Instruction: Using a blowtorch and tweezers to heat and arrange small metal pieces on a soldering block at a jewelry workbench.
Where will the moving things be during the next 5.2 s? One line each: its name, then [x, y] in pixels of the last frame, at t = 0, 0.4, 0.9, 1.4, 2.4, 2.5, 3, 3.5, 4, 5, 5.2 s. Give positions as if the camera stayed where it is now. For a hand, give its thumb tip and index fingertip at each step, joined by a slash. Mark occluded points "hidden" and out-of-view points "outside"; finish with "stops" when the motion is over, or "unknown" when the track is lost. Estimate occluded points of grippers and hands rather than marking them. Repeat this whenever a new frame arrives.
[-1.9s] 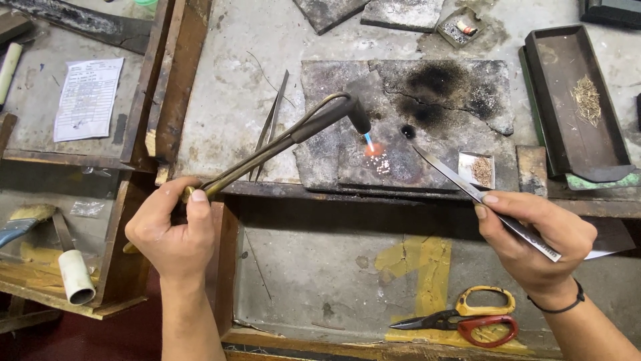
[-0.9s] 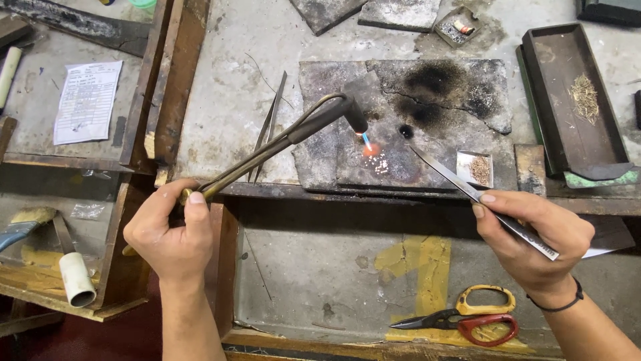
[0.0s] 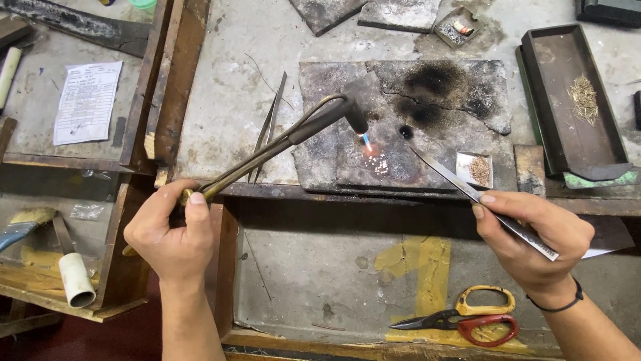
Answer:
brass blowtorch with black head: [272, 148] [269, 148] [269, 148] [263, 146] [255, 145] [256, 146] [262, 149] [268, 148] [268, 148] [267, 147] [265, 144]
long steel tweezers: [482, 202] [481, 202] [480, 203] [451, 198] [463, 137] [464, 129] [459, 138] [459, 153] [456, 165] [428, 197] [431, 195]
left hand: [192, 195]/[197, 186] [190, 196]/[195, 185] [190, 195]/[195, 184] [184, 196]/[191, 185] [174, 197]/[182, 186] [173, 197]/[182, 187] [179, 197]/[187, 188] [186, 196]/[193, 186] [187, 196]/[193, 186] [182, 197]/[188, 187] [178, 197]/[185, 187]
right hand: [479, 204]/[489, 198] [478, 204]/[489, 199] [477, 205]/[487, 199] [449, 204]/[456, 197] [454, 136]/[461, 133] [452, 129]/[460, 127] [451, 147]/[453, 136] [453, 159]/[458, 153] [448, 169]/[452, 166] [427, 205]/[429, 199] [429, 203]/[434, 195]

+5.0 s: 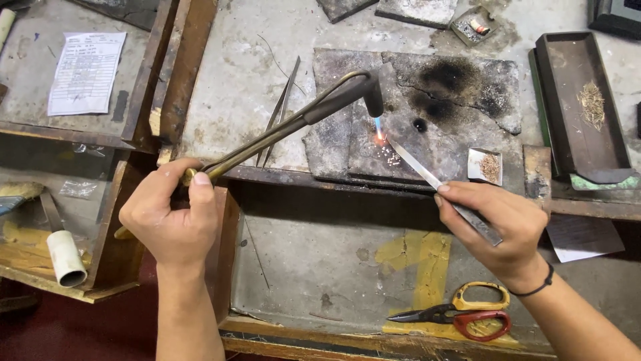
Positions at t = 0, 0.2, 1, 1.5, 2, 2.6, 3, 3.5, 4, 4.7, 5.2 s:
brass blowtorch with black head: [284, 129] [282, 126] [246, 118] [249, 123] [256, 120] [220, 103] [224, 102] [228, 104] [230, 104] [266, 117] [283, 124]
long steel tweezers: [443, 191] [447, 188] [474, 82] [443, 75] [482, 86] [472, 111] [473, 98] [438, 98] [434, 92] [461, 198] [445, 196]
left hand: [195, 174]/[200, 165] [192, 174]/[196, 165] [167, 170]/[174, 161] [170, 170]/[176, 163] [171, 174]/[178, 163] [141, 173]/[152, 164] [148, 168]/[157, 163] [146, 166]/[158, 166] [149, 167]/[161, 165] [176, 172]/[184, 165] [194, 173]/[199, 165]
right hand: [440, 199]/[444, 192] [444, 196]/[450, 188] [462, 91]/[462, 82] [447, 81]/[438, 79] [455, 101]/[457, 94] [447, 123]/[456, 108] [447, 103]/[472, 92] [420, 108]/[441, 90] [417, 103]/[436, 86] [450, 197]/[456, 190] [439, 197]/[443, 199]

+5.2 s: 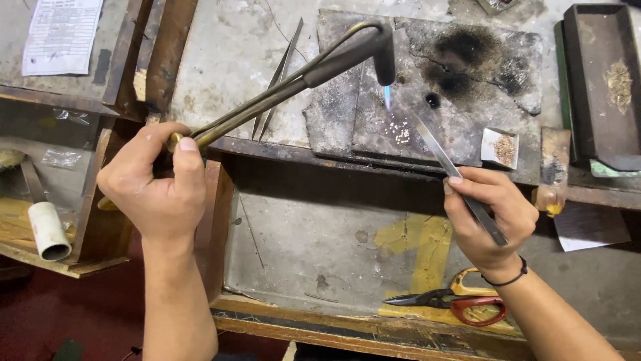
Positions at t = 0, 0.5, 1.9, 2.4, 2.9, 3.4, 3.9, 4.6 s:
brass blowtorch with black head: [283, 91] [313, 103] [313, 106] [301, 103] [280, 99] [279, 100] [277, 99] [277, 93]
long steel tweezers: [458, 178] [474, 193] [459, 185] [461, 186] [465, 186] [465, 186] [464, 186] [471, 185]
left hand: [183, 142]/[189, 134] [214, 146]/[219, 137] [224, 143]/[226, 135] [212, 145]/[216, 133] [197, 143]/[200, 132] [196, 143]/[200, 131] [195, 144]/[198, 131] [188, 144]/[193, 131]
right hand: [450, 179]/[456, 182] [468, 196]/[475, 201] [458, 195]/[458, 191] [460, 194]/[460, 192] [462, 196]/[462, 193] [463, 195]/[463, 191] [462, 195]/[463, 193] [469, 192]/[471, 192]

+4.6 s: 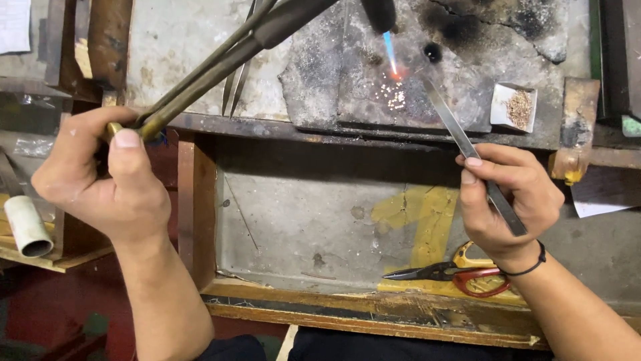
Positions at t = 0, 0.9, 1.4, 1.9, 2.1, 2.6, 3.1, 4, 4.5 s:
long steel tweezers: [473, 156] [454, 150] [455, 145] [452, 143] [451, 143] [446, 141] [449, 143] [457, 132] [473, 130]
left hand: [123, 131]/[137, 112] [110, 132]/[121, 112] [107, 131]/[124, 116] [110, 133]/[124, 116] [108, 133]/[124, 116] [106, 133]/[117, 117] [106, 132]/[119, 116] [104, 132]/[119, 117] [98, 132]/[112, 115]
right hand: [470, 165]/[473, 164] [453, 156]/[455, 156] [453, 148]/[457, 149] [450, 148]/[456, 146] [450, 148]/[455, 146] [445, 146]/[451, 145] [448, 147]/[454, 145] [457, 139]/[474, 131] [473, 139]/[493, 126]

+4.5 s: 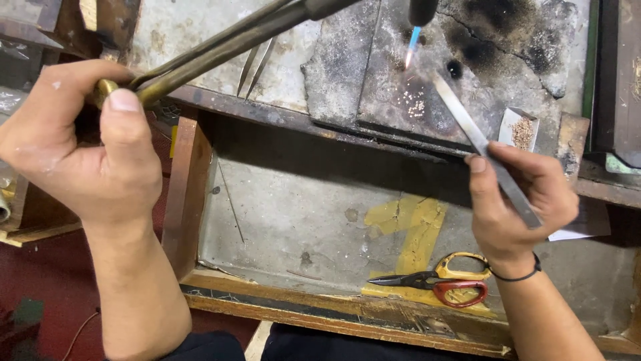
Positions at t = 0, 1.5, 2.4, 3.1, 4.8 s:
brass blowtorch with black head: [276, 24] [218, 2] [224, 4] [234, 14] [234, 106]
long steel tweezers: [484, 148] outside outside [588, 141] hidden
left hand: [120, 90]/[129, 75] [90, 85]/[109, 66] [107, 87]/[125, 68] [107, 90]/[124, 70] [40, 132]/[92, 117]
right hand: [483, 156]/[502, 146] outside outside [577, 132]/[581, 136] unknown

